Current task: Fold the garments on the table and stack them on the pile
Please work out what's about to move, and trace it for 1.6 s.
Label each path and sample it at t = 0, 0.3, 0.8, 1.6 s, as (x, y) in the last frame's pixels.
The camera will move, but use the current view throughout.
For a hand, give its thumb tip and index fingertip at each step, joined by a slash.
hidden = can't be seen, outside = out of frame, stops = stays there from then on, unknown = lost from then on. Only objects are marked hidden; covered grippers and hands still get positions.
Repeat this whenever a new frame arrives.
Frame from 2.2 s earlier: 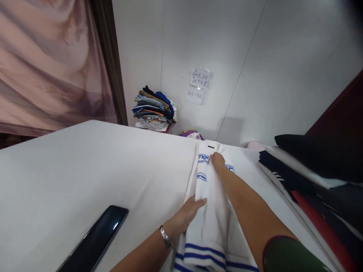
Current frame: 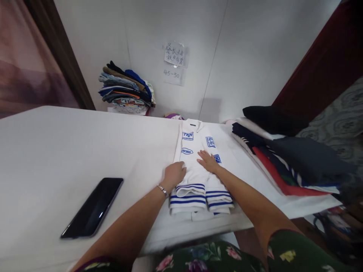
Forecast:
left hand: (185, 168)/(184, 165) (179, 162)/(178, 160) (171, 170)/(171, 163) (175, 188)/(182, 179)
right hand: (198, 159)/(197, 153) (213, 158)/(209, 153) (231, 183)/(225, 172) (219, 192)/(212, 182)

